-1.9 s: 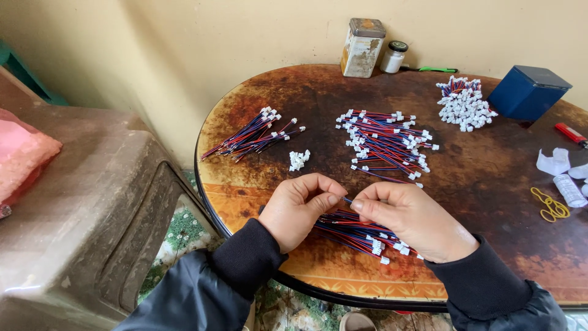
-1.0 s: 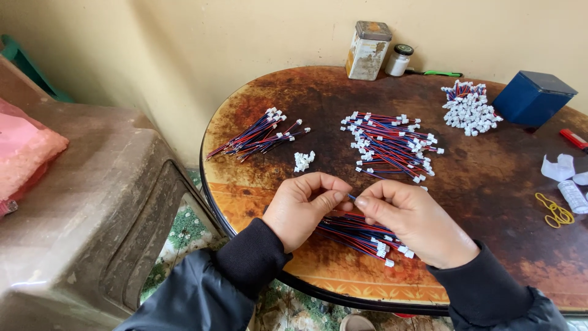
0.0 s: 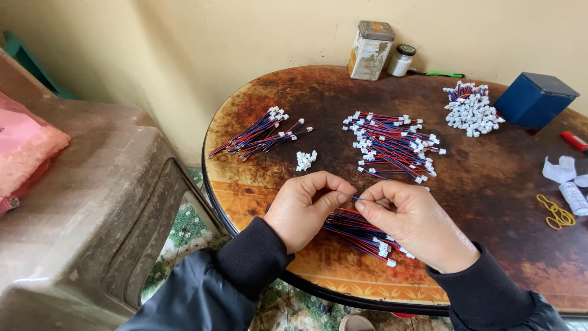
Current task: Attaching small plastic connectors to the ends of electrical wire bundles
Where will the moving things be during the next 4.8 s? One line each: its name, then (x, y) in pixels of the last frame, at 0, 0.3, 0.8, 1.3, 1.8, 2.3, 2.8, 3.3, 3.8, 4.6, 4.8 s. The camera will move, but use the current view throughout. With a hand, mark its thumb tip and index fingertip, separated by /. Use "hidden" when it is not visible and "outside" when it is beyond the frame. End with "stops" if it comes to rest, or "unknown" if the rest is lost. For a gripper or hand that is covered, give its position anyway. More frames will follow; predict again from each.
red, blue and black wire bundle with white plug: (357, 199) (357, 197) (355, 199) (354, 195) (355, 195) (355, 197) (351, 191) stops
left hand: (346, 192)/(352, 192) (348, 194)/(352, 191) (346, 197)/(352, 195) (345, 192)/(351, 192) (346, 191)/(352, 191) (347, 194)/(351, 193) (339, 188)/(343, 189) stops
right hand: (359, 207)/(358, 209) (357, 203)/(354, 207) (356, 205)/(353, 208) (355, 203)/(353, 204) (359, 198)/(355, 206) (358, 199)/(358, 205) (355, 203)/(353, 200) (357, 200)/(355, 203) (358, 192)/(363, 202) stops

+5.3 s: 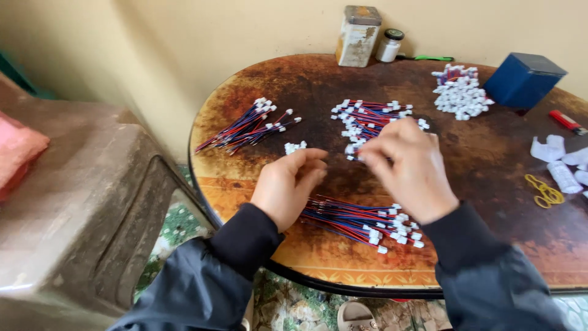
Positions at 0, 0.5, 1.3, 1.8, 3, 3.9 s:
red, blue and black wire bundle with white plug: (360, 155) (379, 168) hidden hidden hidden hidden
red, blue and black wire bundle with white plug: hidden hidden (374, 177) (349, 169) (355, 185) (341, 183)
left hand: (322, 172)/(326, 157) (341, 214)/(340, 210) (343, 221)/(344, 212) (328, 187)/(330, 174) (321, 185)/(319, 192) (330, 180)/(331, 183)
right hand: (365, 152)/(363, 153) (392, 194)/(384, 198) (411, 171)/(405, 169) (379, 180)/(369, 167) (374, 196)/(372, 164) (348, 189)/(343, 192)

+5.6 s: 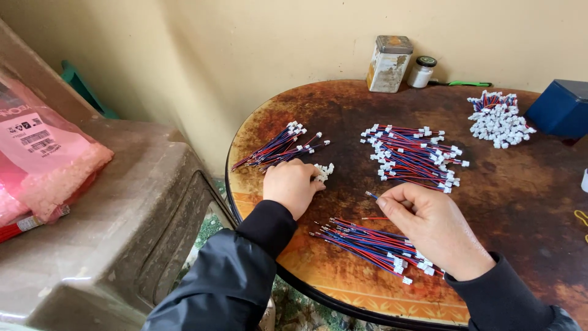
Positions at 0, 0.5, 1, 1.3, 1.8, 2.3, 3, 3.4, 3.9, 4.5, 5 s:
red, blue and black wire bundle with white plug: (377, 198) (387, 208) (398, 219) (404, 226) (384, 221) (384, 219) (383, 222) (383, 223) (381, 221) (380, 212) (381, 214)
small white plastic connector: hidden hidden hidden (393, 223) (371, 216) (371, 217) (371, 219) (373, 220) (371, 219) (368, 209) (369, 213)
left hand: (322, 183)/(317, 177) (504, 268)/(500, 278) (557, 294)/(571, 297) (390, 223)/(397, 218) (367, 217)/(374, 211) (370, 216)/(375, 213) (369, 217)/(375, 214) (369, 218)/(375, 215) (373, 216)/(378, 217) (367, 209)/(370, 207) (368, 210)/(372, 210)

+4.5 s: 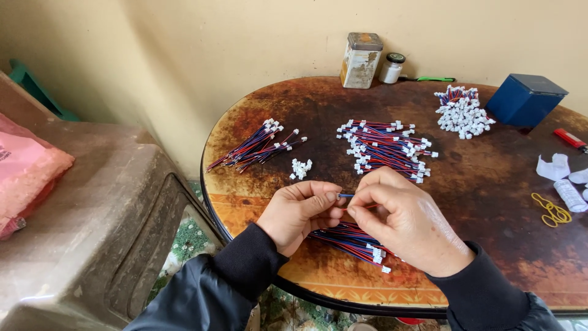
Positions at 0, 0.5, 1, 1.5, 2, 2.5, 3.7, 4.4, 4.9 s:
red, blue and black wire bundle with white plug: (348, 196) (349, 198) (349, 198) (348, 197) (156, 251) (311, 186) hidden hidden hidden
small white plastic connector: (337, 195) (339, 198) (338, 198) (340, 197) (145, 252) hidden hidden hidden hidden
left hand: (336, 194)/(340, 193) (337, 195)/(341, 195) (337, 195)/(341, 194) (338, 194)/(342, 193) (134, 277)/(135, 251) (286, 250)/(283, 235) (359, 212)/(348, 180) (325, 195)/(324, 202) (337, 194)/(341, 195)
right hand: (352, 208)/(355, 209) (355, 198)/(360, 203) (354, 199)/(360, 204) (351, 198)/(357, 204) (164, 250)/(164, 249) (315, 193)/(313, 187) (384, 210)/(382, 202) (395, 200)/(395, 188) (351, 200)/(350, 206)

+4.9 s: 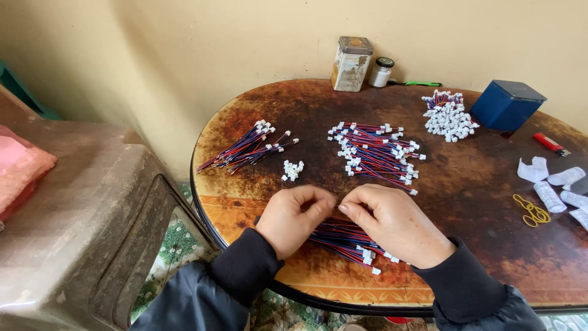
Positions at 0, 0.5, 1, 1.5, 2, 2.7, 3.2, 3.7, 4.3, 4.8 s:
red, blue and black wire bundle with white plug: (338, 206) (341, 197) (340, 192) (340, 196) (337, 191) (341, 197) stops
small white plastic connector: hidden hidden hidden hidden hidden hidden hidden (326, 188) (330, 195) (334, 197)
left hand: (329, 198)/(333, 199) (330, 196)/(333, 199) (326, 187)/(333, 194) (329, 189)/(331, 192) (308, 172)/(311, 172) (284, 179)/(281, 177) (313, 185)/(311, 180) (324, 188)/(329, 185) (326, 191)/(329, 186) (332, 199)/(335, 194)
right hand: (343, 204)/(342, 210) (353, 199)/(349, 203) (351, 188)/(350, 208) (346, 195)/(341, 195) (343, 195)/(342, 198) (350, 202)/(346, 206) (345, 202)/(350, 213) (350, 203)/(348, 208) (348, 205)/(347, 211) (348, 205)/(347, 213)

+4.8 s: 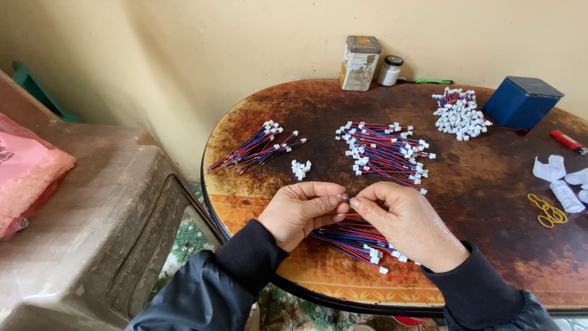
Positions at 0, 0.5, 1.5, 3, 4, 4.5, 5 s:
left hand: (340, 199)/(343, 194) (342, 198)/(345, 200) (336, 197)/(342, 193) (339, 199)/(341, 196) (342, 198)/(344, 204) (344, 199)/(346, 206) (335, 193)/(343, 198)

